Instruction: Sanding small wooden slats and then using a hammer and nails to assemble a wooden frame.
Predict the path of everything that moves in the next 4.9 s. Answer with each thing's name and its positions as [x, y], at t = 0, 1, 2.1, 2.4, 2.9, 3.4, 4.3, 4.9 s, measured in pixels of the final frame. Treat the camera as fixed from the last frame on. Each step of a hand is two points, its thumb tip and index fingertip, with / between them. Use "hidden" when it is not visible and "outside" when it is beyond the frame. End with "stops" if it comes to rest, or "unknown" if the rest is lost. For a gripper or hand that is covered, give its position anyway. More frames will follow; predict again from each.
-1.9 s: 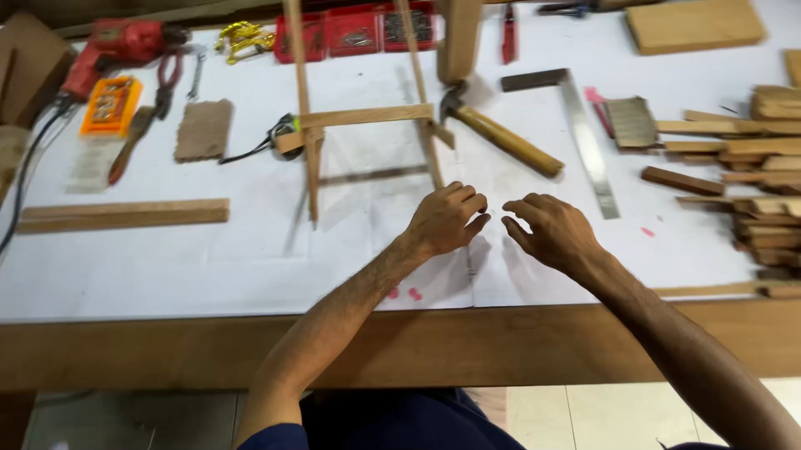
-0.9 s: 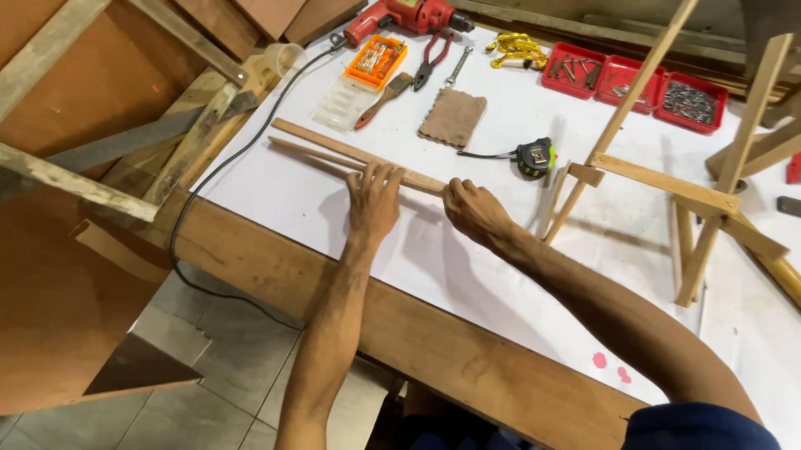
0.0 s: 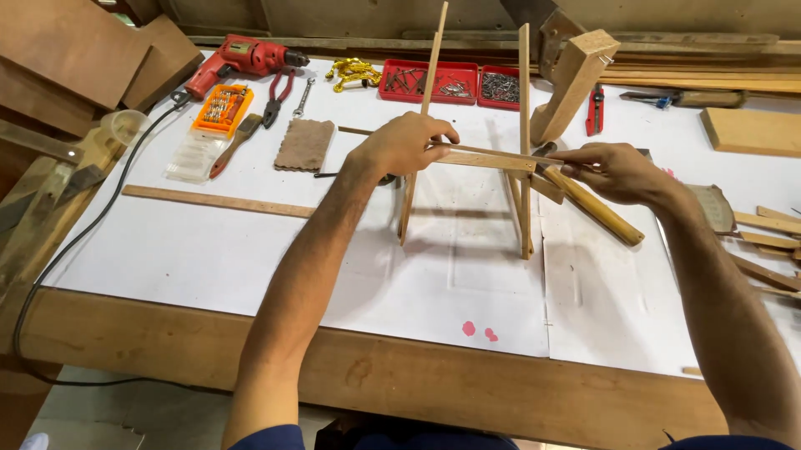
thin wooden slat: [463, 148] [469, 161] [472, 164] [476, 164] stops
left hand: [447, 151]/[454, 139] [417, 205]/[382, 179] [414, 218]/[405, 218] [411, 221]/[404, 221] [413, 224]/[405, 222] [413, 222]/[404, 222] [423, 218]/[403, 209] [415, 224]/[402, 208]
right hand: [563, 173]/[550, 159] [549, 185]/[528, 166] [533, 205]/[528, 169] [533, 192]/[534, 165] [536, 189]/[533, 166] [530, 193]/[534, 153] [518, 214]/[528, 205] [515, 215]/[534, 204]

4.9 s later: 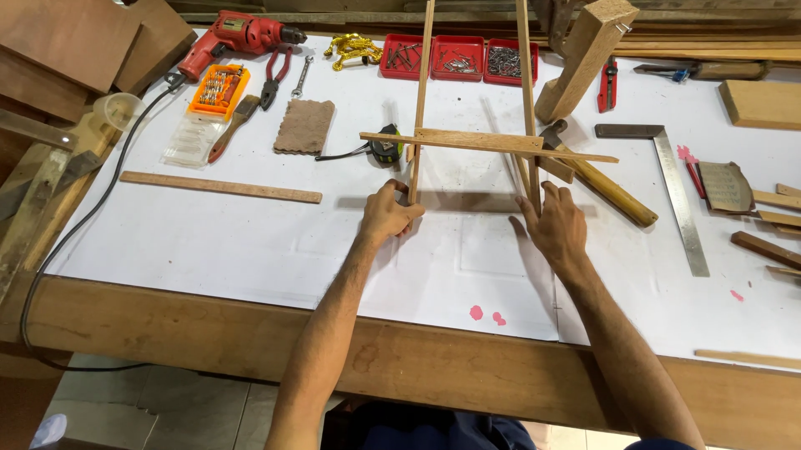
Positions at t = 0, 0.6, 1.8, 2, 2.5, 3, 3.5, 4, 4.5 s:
left hand: [419, 212]/[406, 195] [427, 209]/[403, 195] [405, 174]/[408, 147] [398, 193]/[386, 172] [420, 235]/[407, 218] [408, 220]/[400, 222] stops
right hand: [522, 200]/[541, 189] [442, 199]/[459, 188] [404, 195]/[410, 209] [406, 195]/[410, 204] [404, 194]/[408, 199] [480, 217]/[500, 234] [513, 210]/[523, 215] [524, 184]/[543, 170] [512, 164]/[520, 143]

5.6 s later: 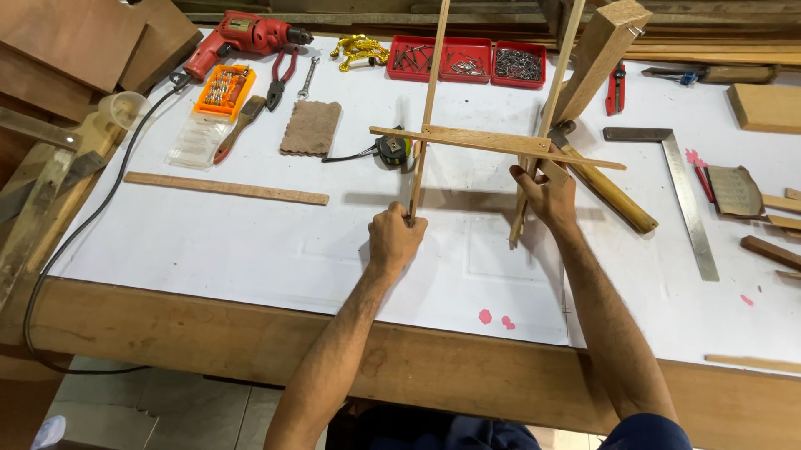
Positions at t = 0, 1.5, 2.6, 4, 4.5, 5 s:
thin wooden slat: [497, 148] [497, 148] [497, 148] [496, 144] [495, 114] [330, 193]
left hand: [418, 219]/[409, 223] [426, 207]/[413, 194] [439, 210]/[412, 191] [425, 219]/[418, 225] [435, 220]/[409, 220] [362, 241]/[358, 232]
right hand: [511, 169]/[530, 147] [521, 204]/[533, 202] [527, 198]/[549, 199] [502, 160]/[508, 144] [522, 121]/[520, 116] [328, 201]/[331, 189]

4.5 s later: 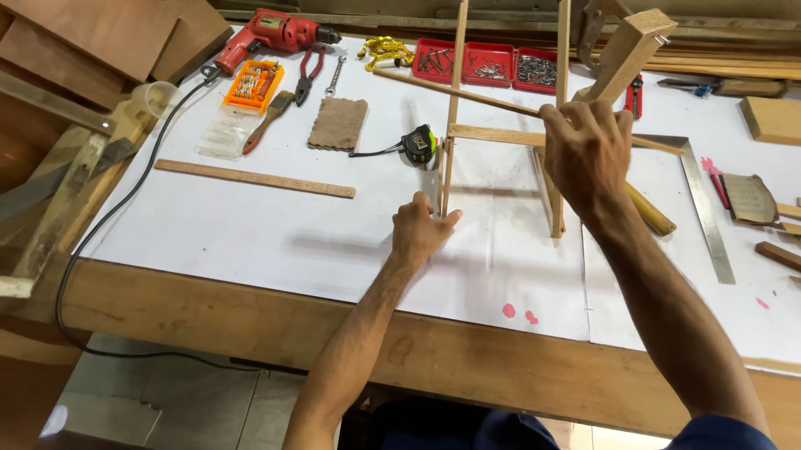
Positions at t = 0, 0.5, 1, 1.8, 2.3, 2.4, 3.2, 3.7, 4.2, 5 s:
thin wooden slat: [528, 111] [366, 181] [286, 219] stops
wooden frame with crossed legs: [503, 136] [505, 140] [505, 140] [505, 140] [508, 126] [506, 128] [527, 108] [536, 87] [537, 57] [490, 36]
left hand: [459, 214]/[433, 214] [390, 229]/[384, 222] [284, 234]/[281, 236] [405, 223]/[400, 219] [436, 205]/[432, 195] [441, 198]/[438, 186] [547, 184]/[548, 160] [588, 132]/[575, 125] [625, 70]/[603, 75] [561, 20]/[544, 25]
right hand: [555, 120]/[553, 115] [358, 189]/[360, 178] [278, 221]/[280, 217] [422, 209]/[455, 203] [448, 198]/[458, 202] [453, 196]/[459, 197] [555, 174]/[540, 188] [598, 129]/[590, 147] [620, 78]/[600, 97] [551, 87]/[549, 87]

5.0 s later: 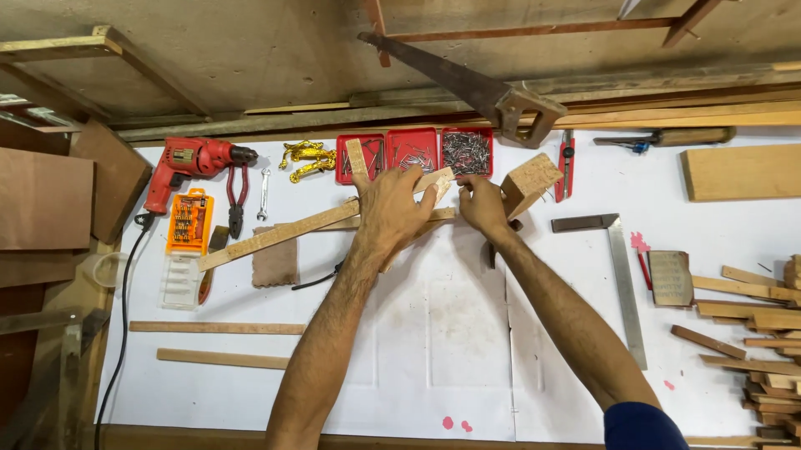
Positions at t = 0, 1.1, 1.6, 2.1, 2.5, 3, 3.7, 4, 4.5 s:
wooden frame with crossed legs: [365, 206] [356, 192] [393, 224] [440, 227] [448, 224] [452, 221] stops
thick wooden block: [526, 188] [526, 188] [546, 199] [547, 198] [562, 202] [562, 208] [581, 215] stops
small metal nail: hidden hidden hidden hidden hidden hidden [578, 176] [550, 187] [544, 190]
left hand: [433, 190]/[419, 185] [429, 163]/[414, 156] [482, 210]/[464, 207] [532, 198]/[510, 193] [542, 199]/[517, 194] [550, 200]/[526, 200] [555, 203]/[537, 190] [559, 201]/[539, 197] [560, 200]/[544, 192]
right hand: [461, 193]/[460, 186] [450, 178]/[451, 168] [567, 217]/[588, 155] [542, 224]/[564, 171] [561, 214]/[566, 160] [558, 210]/[547, 182] [586, 174]/[578, 159] [573, 190]/[562, 185] [555, 191]/[555, 179]

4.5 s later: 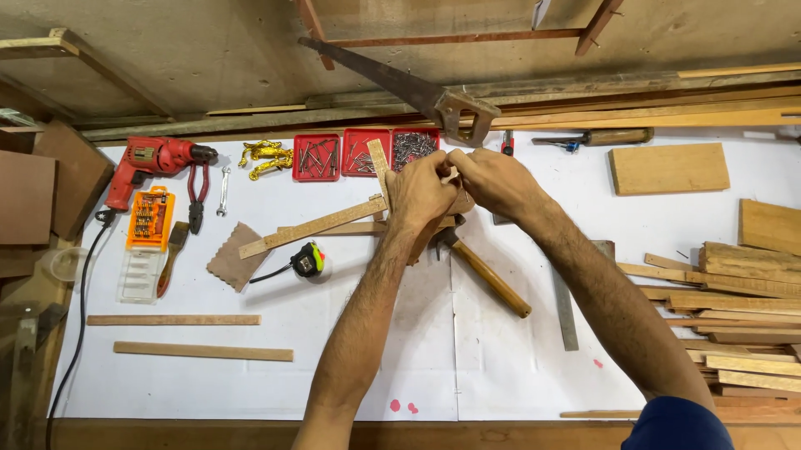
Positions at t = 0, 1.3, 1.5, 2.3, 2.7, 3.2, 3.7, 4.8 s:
claw hammer with wooden handle: [483, 271] [483, 271] [483, 271] [499, 258] [540, 220] [510, 197] stops
right hand: [462, 174]/[460, 163] [460, 171]/[470, 159] [479, 170]/[488, 152] [468, 253]/[476, 239] [528, 213]/[526, 208] [502, 190]/[506, 182] [500, 195]/[505, 183] [500, 198]/[504, 180]

